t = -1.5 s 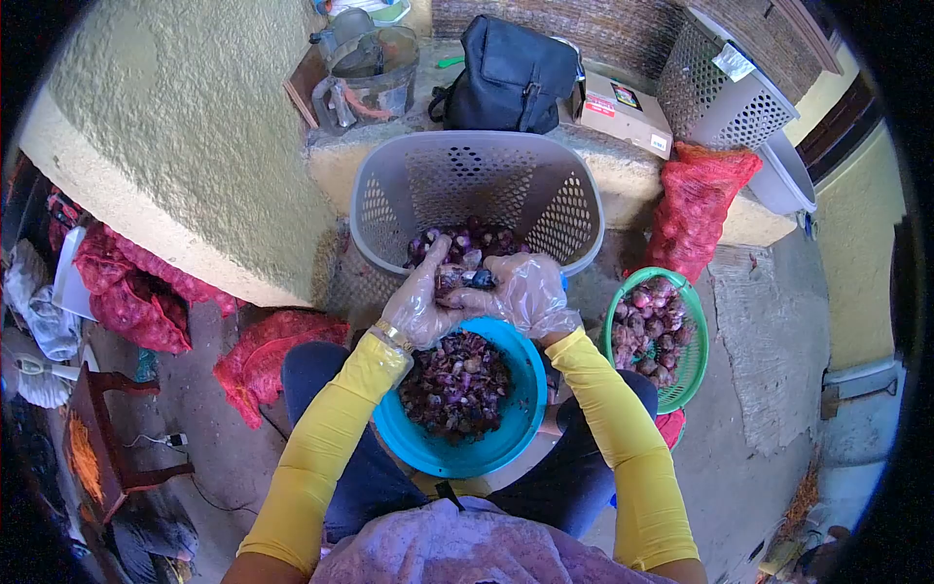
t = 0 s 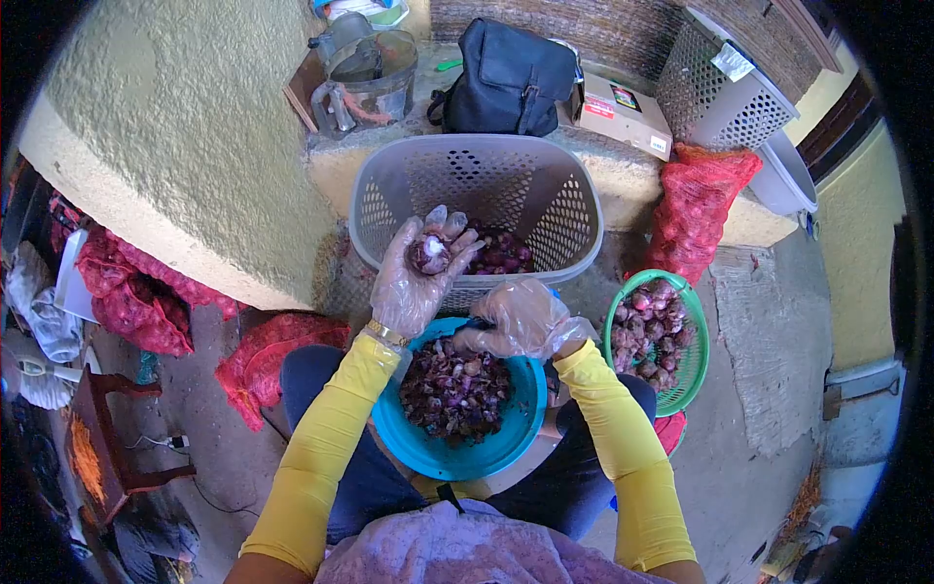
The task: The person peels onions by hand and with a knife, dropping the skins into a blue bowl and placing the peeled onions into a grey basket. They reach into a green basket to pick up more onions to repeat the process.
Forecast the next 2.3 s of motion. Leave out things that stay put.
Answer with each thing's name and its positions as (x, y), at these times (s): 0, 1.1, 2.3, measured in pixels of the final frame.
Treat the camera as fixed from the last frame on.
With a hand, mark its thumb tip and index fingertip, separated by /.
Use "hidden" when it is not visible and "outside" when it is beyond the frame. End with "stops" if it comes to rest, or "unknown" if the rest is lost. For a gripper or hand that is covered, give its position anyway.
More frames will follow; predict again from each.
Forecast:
partly peeled red onion: (429, 254) (450, 241) (447, 251)
blue-handled knife: (479, 323) (495, 262) (503, 246)
left hand: (411, 220)/(441, 219) (428, 220)/(457, 214) (422, 209)/(473, 238)
right hand: (462, 349)/(489, 323) (491, 254)/(483, 241) (484, 260)/(502, 240)

